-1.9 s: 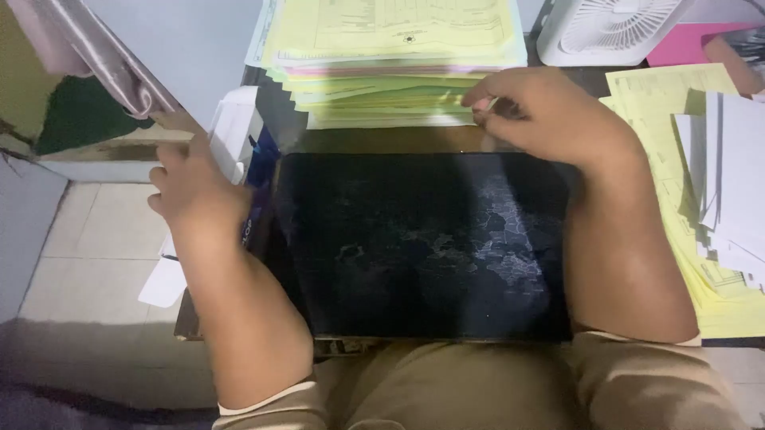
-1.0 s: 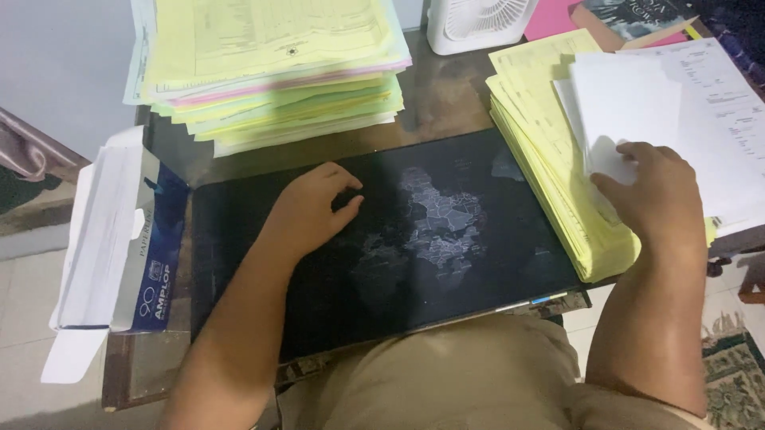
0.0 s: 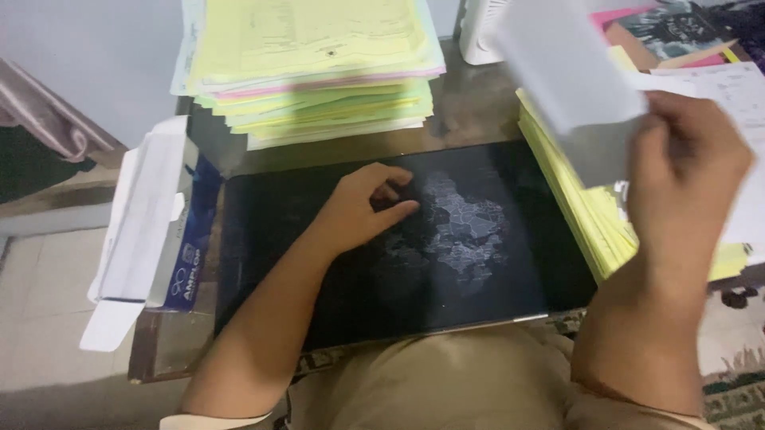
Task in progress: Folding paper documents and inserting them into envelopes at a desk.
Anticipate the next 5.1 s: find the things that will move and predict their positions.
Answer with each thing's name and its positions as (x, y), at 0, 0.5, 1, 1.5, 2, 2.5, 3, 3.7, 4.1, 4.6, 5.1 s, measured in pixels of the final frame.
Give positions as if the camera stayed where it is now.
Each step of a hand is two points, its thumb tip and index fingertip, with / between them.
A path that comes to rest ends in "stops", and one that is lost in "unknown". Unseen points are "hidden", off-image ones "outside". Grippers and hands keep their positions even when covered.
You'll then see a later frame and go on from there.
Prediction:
white envelope: (574, 86) (370, 147) (380, 139) (384, 135) (488, 133) (482, 136) (482, 119) stops
pale green printed form: hidden hidden hidden (336, 136) (355, 142) (361, 145) (382, 156) (388, 158) (381, 151) (381, 143) (377, 131)
left hand: (412, 206)/(410, 179) (356, 170)/(345, 134) (334, 151)/(345, 138) (355, 153)/(349, 153) (346, 149)/(350, 138) (355, 147)/(357, 139) (372, 162)/(374, 147) (357, 159)/(362, 144) (314, 150)/(328, 131) (290, 135)/(305, 145) (259, 123)/(254, 155)
right hand: (659, 125)/(644, 97) (389, 174)/(377, 159) (394, 165)/(381, 143) (409, 148)/(397, 148) (523, 128)/(534, 90) (433, 160)/(451, 146) (437, 122)/(415, 138) (419, 147)/(394, 141) (433, 129)/(411, 135) (471, 115)/(460, 133) (492, 96)/(490, 127)

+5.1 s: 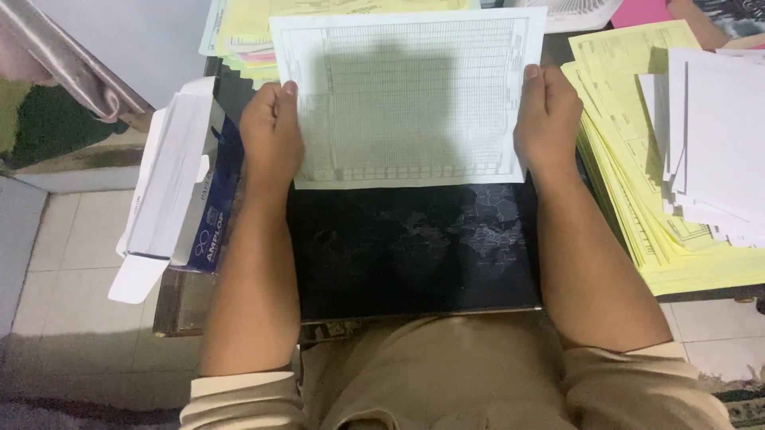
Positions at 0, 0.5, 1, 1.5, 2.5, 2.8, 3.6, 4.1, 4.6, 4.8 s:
pale green printed form: (409, 102) (401, 160) (415, 185) (412, 183) (408, 189) stops
left hand: (287, 88)/(281, 122) (301, 136)/(303, 156) (408, 169)/(398, 140) (400, 182)/(366, 143) (389, 198)/(369, 147) (370, 196)/(346, 146) (402, 247)/(399, 171) (389, 199)/(340, 125) (387, 223)/(373, 151) (377, 220)/(345, 141)
right hand: (537, 68)/(532, 103) (501, 129)/(496, 147) (462, 161)/(467, 137) (439, 184)/(452, 146) (447, 181)/(466, 141) (452, 180)/(467, 144) (413, 203)/(423, 159) (441, 190)/(460, 145) (444, 187)/(471, 144) (448, 178)/(485, 140)

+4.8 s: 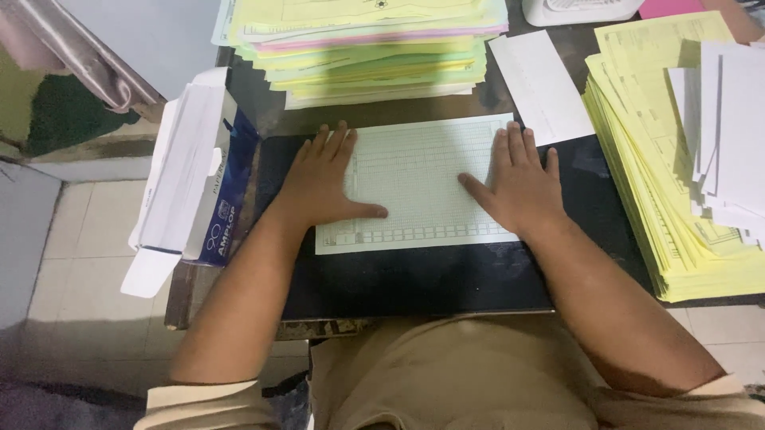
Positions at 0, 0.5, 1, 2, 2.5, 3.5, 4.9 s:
left hand: (387, 216)/(355, 134) (385, 217)/(349, 133) (425, 214)/(423, 146) (425, 233)/(414, 157) (385, 186)/(359, 123) (428, 209)/(430, 156) (401, 169)/(375, 159)
right hand: (460, 174)/(499, 135) (430, 197)/(440, 149) (455, 178)/(479, 135) (423, 202)/(429, 155) (468, 163)/(480, 121) (427, 190)/(428, 150) (468, 155)/(475, 141)

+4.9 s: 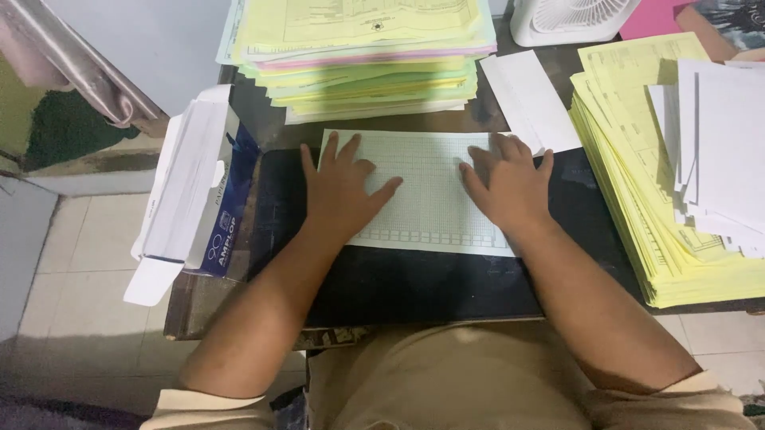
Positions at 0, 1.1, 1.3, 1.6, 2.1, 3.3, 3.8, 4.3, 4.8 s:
pale green printed form: (418, 191) (412, 192) (412, 192) (411, 187) (409, 170) (444, 106) (392, 47) outside outside
left hand: (398, 180)/(373, 171) (389, 188)/(364, 147) (361, 164)/(316, 137) (354, 161)/(335, 138) (347, 151)/(319, 116) (336, 141)/(344, 135) (290, 91)/(301, 105) (263, 5)/(225, 15) (362, 55)/(333, 33)
right hand: (463, 166)/(470, 154) (441, 194)/(445, 157) (461, 173)/(478, 138) (477, 165)/(508, 131) (482, 158)/(523, 110) (594, 112)/(577, 110) (496, 101)/(522, 70) outside (422, 40)/(428, 20)

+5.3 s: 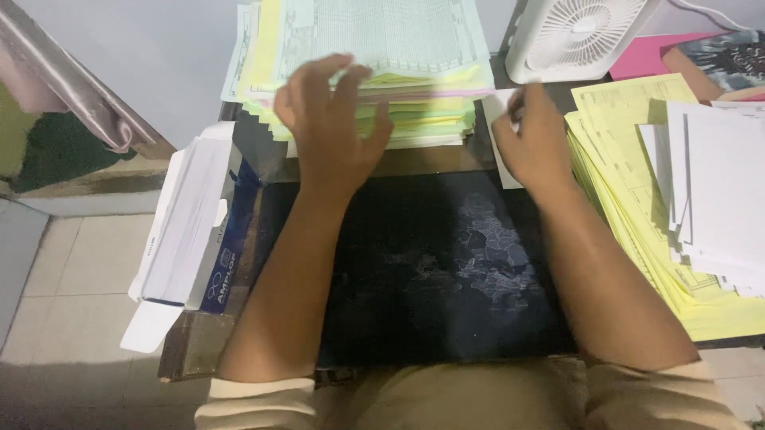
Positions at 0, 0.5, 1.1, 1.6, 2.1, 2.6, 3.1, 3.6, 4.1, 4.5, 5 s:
blue and white envelope box: (197, 229) (197, 229) (241, 215) (397, 208) (397, 200) stops
white envelope: (508, 134) (539, 150) (555, 127) (529, 118) (599, 95) (570, 148) (462, 125) (404, 177) (400, 198) (394, 195) (396, 193)
left hand: (379, 100)/(367, 75) (286, 191)/(219, 143) (252, 211)/(260, 158) (426, 217)/(454, 183) (429, 219)/(434, 175) (414, 200)/(425, 186) (420, 206)/(428, 185) (421, 202)/(428, 184) (425, 214)/(431, 184) (423, 210)/(431, 184) (423, 212)/(434, 174)
right hand: (501, 111)/(512, 111) (513, 179)/(520, 138) (562, 148)/(558, 116) (567, 130)/(569, 118) (586, 119)/(598, 88) (607, 95)/(583, 84) (483, 82)/(492, 33) (432, 131)/(411, 120) (441, 127)/(410, 126) (421, 154)/(404, 148) (448, 155)/(426, 150)

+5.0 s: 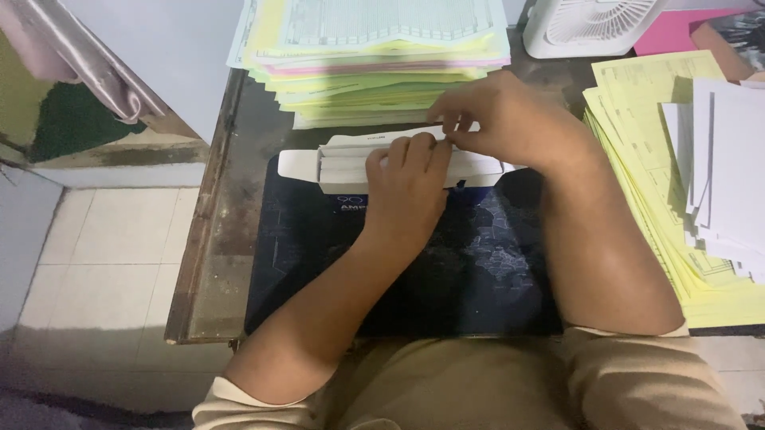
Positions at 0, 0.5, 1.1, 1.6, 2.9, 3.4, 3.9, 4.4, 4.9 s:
blue and white envelope box: (406, 171) (407, 169) (407, 169) (406, 167) (211, 198) stops
white envelope: (736, 164) (736, 164) (736, 164) (736, 164) (736, 164) (750, 161) (624, 148) (438, 127) (455, 159)
left hand: (432, 187)/(444, 147) (476, 203)/(439, 138) (450, 206)/(437, 145) (434, 197)/(438, 124) (254, 125)/(182, 85) (442, 188)/(443, 163) (464, 194)/(475, 163) (416, 137)/(412, 116) (430, 147)/(442, 147)
right hand: (460, 128)/(437, 123) (475, 95)/(461, 84) (484, 89)/(467, 81) (483, 89)/(467, 84) (659, 151)/(706, 131) (692, 206)/(725, 174) unknown

